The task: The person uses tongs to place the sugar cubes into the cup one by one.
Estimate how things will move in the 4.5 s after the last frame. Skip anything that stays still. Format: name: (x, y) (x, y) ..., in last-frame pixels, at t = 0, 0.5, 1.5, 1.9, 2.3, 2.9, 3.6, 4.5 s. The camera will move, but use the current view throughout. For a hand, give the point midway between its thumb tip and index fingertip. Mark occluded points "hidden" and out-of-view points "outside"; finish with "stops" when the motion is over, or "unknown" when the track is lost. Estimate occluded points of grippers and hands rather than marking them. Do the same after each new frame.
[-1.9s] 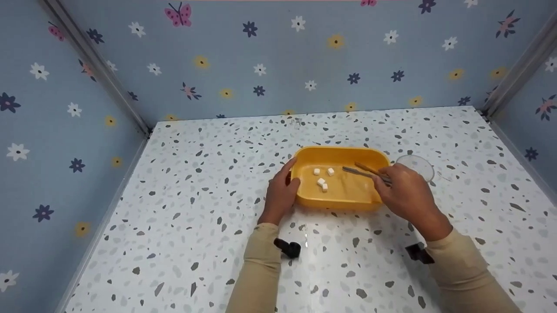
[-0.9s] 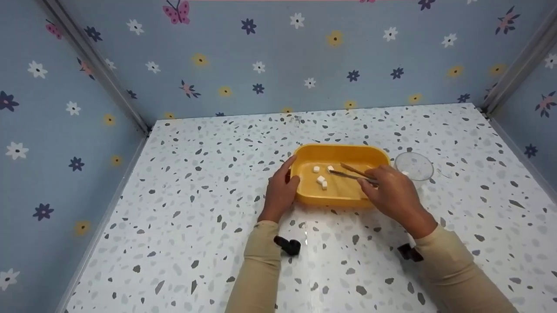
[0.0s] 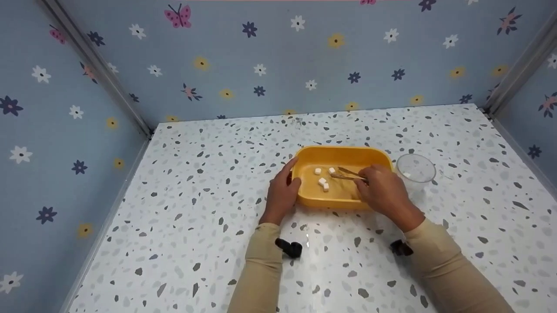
metal tongs: (352, 177) (352, 175) (352, 175) (353, 174) (352, 173) (354, 172) (357, 171) (376, 163)
white sugar cube: (332, 170) (332, 170) (333, 170) (334, 168) (333, 166) (335, 164) (337, 162) (355, 153)
right hand: (350, 176) (347, 175) (348, 174) (349, 172) (349, 171) (351, 172) (355, 172) (376, 163)

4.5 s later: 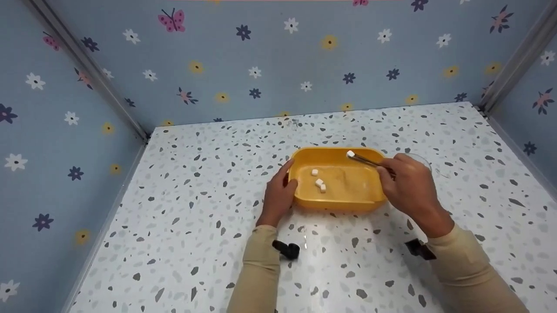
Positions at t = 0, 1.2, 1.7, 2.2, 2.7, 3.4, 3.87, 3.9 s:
metal tongs: (372, 163) (407, 155) (418, 154) (430, 156) (430, 166) (422, 174) stops
white sugar cube: (351, 154) (383, 146) (394, 145) (407, 149) (408, 163) (404, 172) hidden hidden
right hand: (371, 163) (408, 154) (420, 153) (436, 155) (435, 164) (425, 171) stops

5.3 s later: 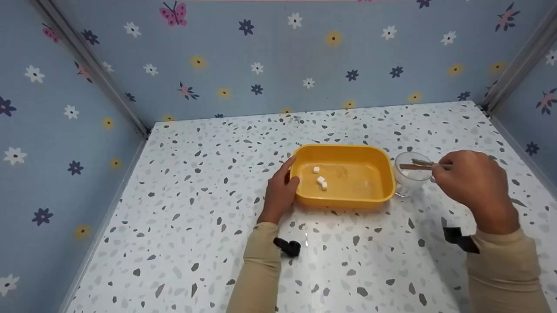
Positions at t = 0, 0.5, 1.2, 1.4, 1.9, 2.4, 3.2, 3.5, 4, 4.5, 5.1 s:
metal tongs: (426, 165) (421, 157) (399, 159) (388, 165) (369, 174) (361, 180) (356, 185) (353, 185) (348, 186) (342, 186) (341, 188)
right hand: (433, 169) (427, 158) (403, 159) (392, 163) (371, 173) (363, 179) (356, 184) (353, 185) (349, 186) (344, 187) (341, 188)

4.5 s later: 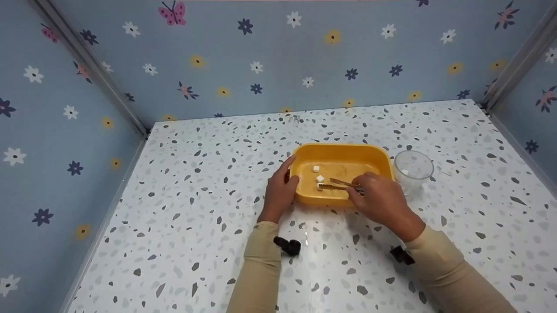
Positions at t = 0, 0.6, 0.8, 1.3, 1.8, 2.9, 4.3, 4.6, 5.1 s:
metal tongs: (342, 185) (341, 187) (340, 186) (341, 186) (342, 186) (351, 181) (369, 178) (377, 174) (389, 168)
white sugar cube: (320, 185) (320, 185) (322, 185) (326, 183) (328, 183) (336, 178) (353, 171) (359, 166) (372, 158)
right hand: (343, 186) (340, 187) (338, 187) (340, 185) (342, 185) (352, 180) (371, 178) (378, 174) (393, 168)

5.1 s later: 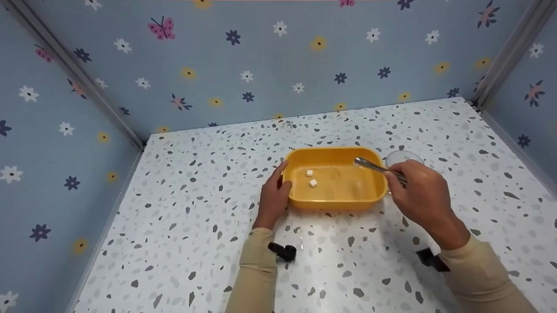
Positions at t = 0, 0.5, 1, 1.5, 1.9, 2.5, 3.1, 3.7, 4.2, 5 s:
metal tongs: (379, 169) (390, 162) (399, 158) (416, 155) (423, 162) (416, 170) (415, 162) (381, 172) (355, 180) (338, 182)
white sugar cube: (358, 160) (368, 153) (377, 148) (394, 145) (401, 156) hidden hidden hidden hidden hidden
right hand: (382, 169) (393, 164) (403, 159) (421, 156) (426, 161) (420, 168) (420, 163) (384, 171) (354, 181) (337, 183)

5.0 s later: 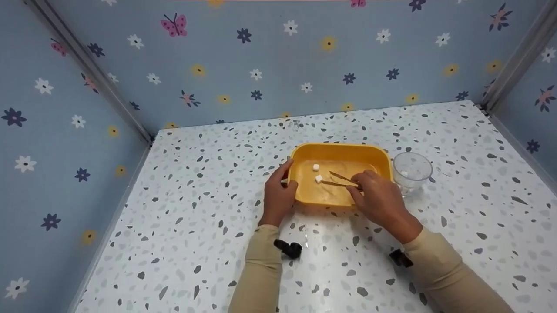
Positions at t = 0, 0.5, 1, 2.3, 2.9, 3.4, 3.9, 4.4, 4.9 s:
metal tongs: (345, 182) (344, 182) (343, 183) (338, 184) (338, 185) (340, 182) (344, 179) (351, 174) (358, 171)
white sugar cube: (319, 178) (319, 178) (319, 178) (319, 178) (319, 181) (321, 178) (324, 176) (331, 171) (337, 167)
right hand: (344, 182) (342, 182) (343, 184) (337, 184) (337, 184) (341, 181) (346, 178) (354, 174) (361, 170)

